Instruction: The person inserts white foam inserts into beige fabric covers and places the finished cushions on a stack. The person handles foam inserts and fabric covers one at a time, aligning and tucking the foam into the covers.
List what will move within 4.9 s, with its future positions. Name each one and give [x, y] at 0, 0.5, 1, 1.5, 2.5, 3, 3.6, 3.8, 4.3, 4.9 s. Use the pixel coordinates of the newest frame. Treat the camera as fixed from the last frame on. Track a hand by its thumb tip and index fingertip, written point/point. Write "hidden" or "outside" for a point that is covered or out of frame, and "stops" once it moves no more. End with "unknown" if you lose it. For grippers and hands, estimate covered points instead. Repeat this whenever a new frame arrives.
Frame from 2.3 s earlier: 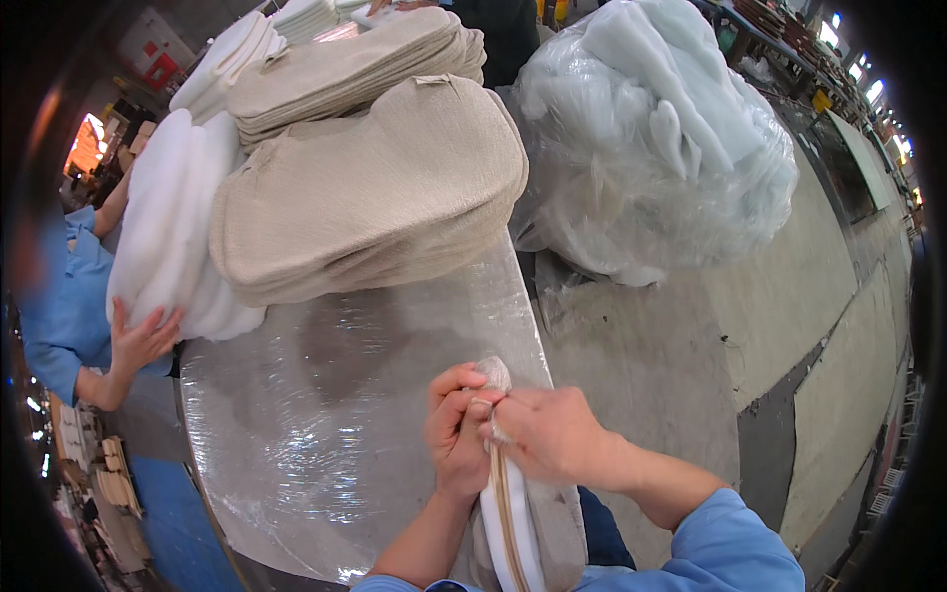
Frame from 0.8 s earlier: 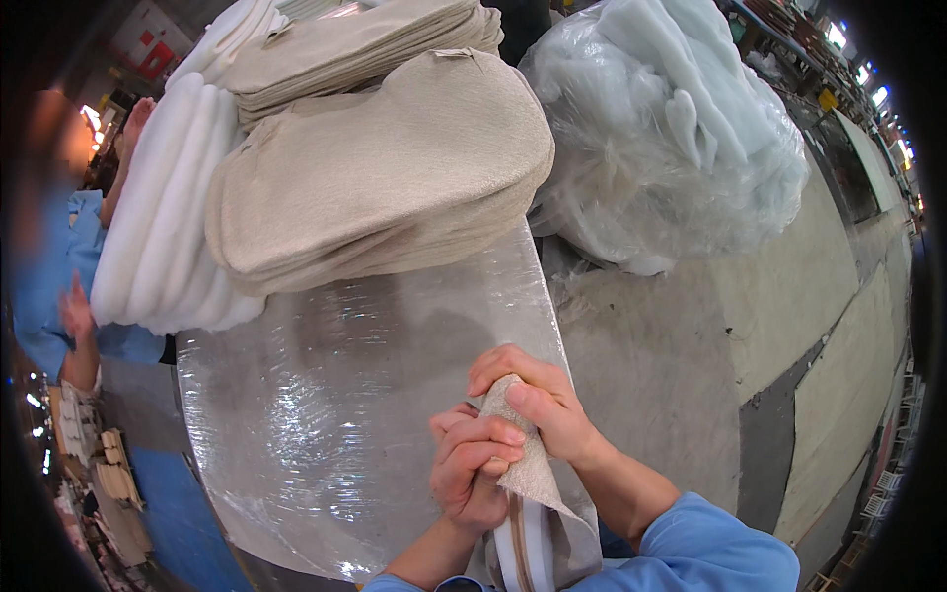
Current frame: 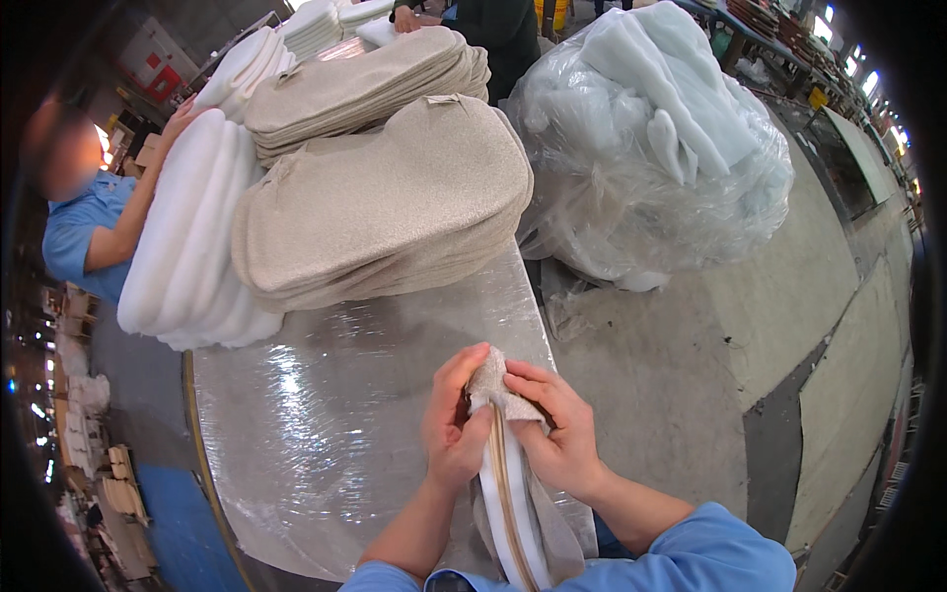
beige fabric cushion cover with white foam insert: [511, 477] [513, 484] [513, 481] [541, 471] [574, 511] [571, 491] [580, 490] [580, 488] [597, 499] [585, 497]
left hand: [483, 404]/[487, 360] [480, 394]/[492, 390] [471, 413]/[478, 408] [489, 453]/[485, 441] [575, 479]/[579, 433] [582, 448]/[584, 430] [574, 469]/[551, 468] [582, 471]/[560, 465] [594, 466]/[575, 458] [589, 452]/[569, 457]
right hand: [510, 420]/[506, 374] [511, 430]/[495, 407] [466, 367]/[449, 368] [613, 372]/[595, 361] [646, 428]/[620, 388] [628, 423]/[609, 407] [597, 458]/[578, 451] [612, 458]/[598, 449] [616, 474]/[600, 471] [636, 467]/[617, 463]

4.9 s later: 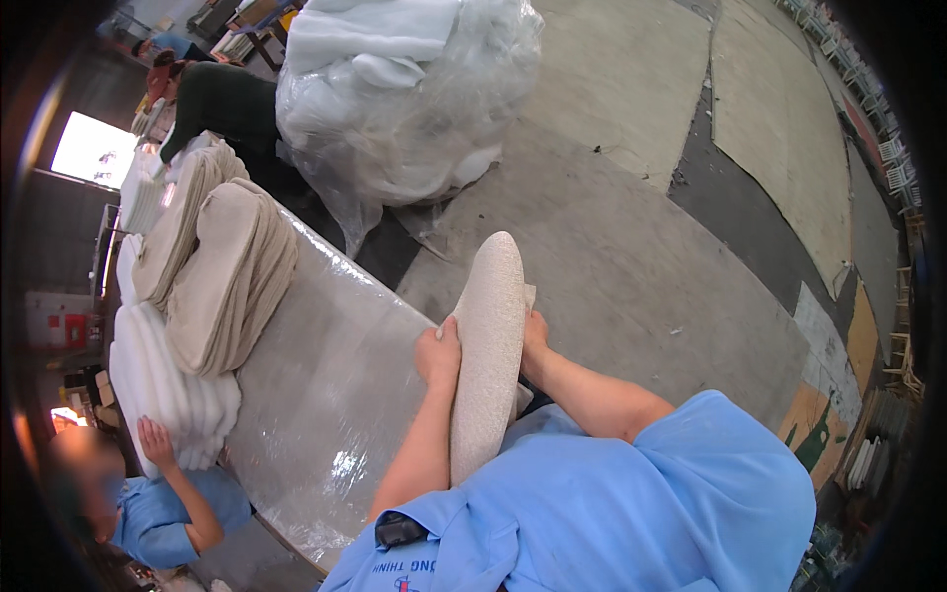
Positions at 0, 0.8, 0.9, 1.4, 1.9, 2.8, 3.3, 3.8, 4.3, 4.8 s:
beige fabric cushion cover with white foam insert: [490, 355] [468, 361] [465, 367] [477, 380] [489, 373] [459, 400] [486, 424] [504, 431] [496, 438] [501, 425]
left hand: [443, 319]/[442, 334] [444, 329]/[442, 341] [444, 336]/[447, 348] [450, 318]/[447, 337] [449, 323]/[444, 333] [432, 459]/[440, 434] [448, 442]/[445, 449] [446, 417]/[445, 421] [429, 409]/[430, 419] [426, 408]/[427, 419]
right hand: [518, 303]/[506, 311] [491, 301]/[484, 323] [492, 314]/[482, 337] [506, 309]/[498, 330] [491, 311]/[489, 321] [442, 263]/[454, 276] [502, 304]/[510, 316] [453, 394]/[452, 376] [435, 405]/[447, 389] [450, 392]/[458, 372]

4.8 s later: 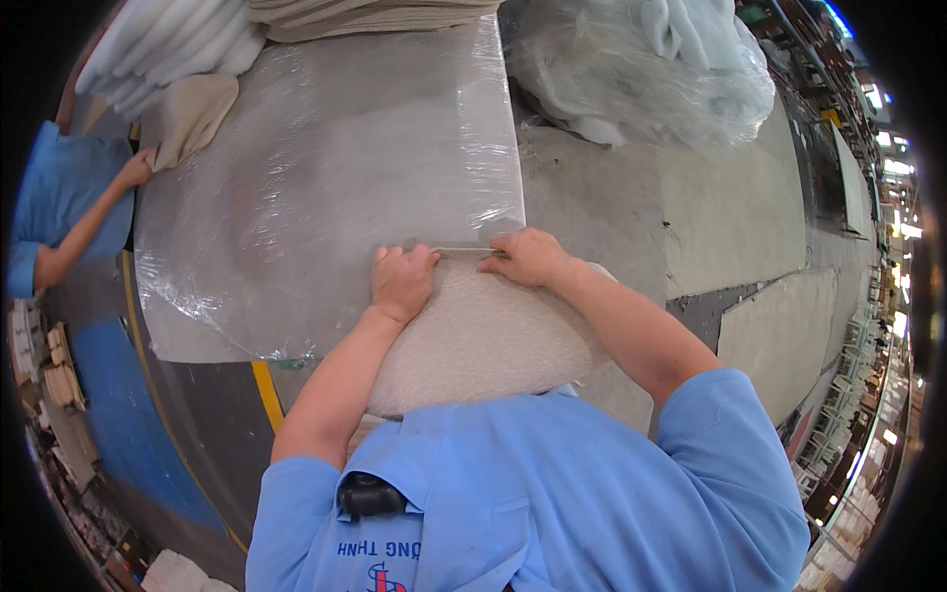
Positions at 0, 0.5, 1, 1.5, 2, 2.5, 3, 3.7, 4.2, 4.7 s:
beige fabric cushion cover with white foam insert: [485, 334] [494, 319] [490, 304] [476, 259] [473, 258] [447, 213] [476, 226] [496, 273] [456, 382] [483, 562]
left hand: [437, 254]/[424, 263] [381, 319]/[397, 313] [331, 310]/[382, 312] [310, 274]/[335, 259] [357, 307]/[377, 309] [313, 304]/[343, 279] [354, 327]/[359, 295] [465, 393]/[430, 367] [487, 459]/[468, 444] [541, 568]/[536, 556]
right hand: [476, 264]/[494, 256] [570, 279]/[561, 271] [633, 218]/[590, 244] [629, 215]/[594, 211] [668, 178]/[614, 148] [595, 123]/[579, 124] [601, 127]/[579, 124] [576, 132]/[534, 125] [470, 277]/[424, 265] [421, 551]/[394, 553]

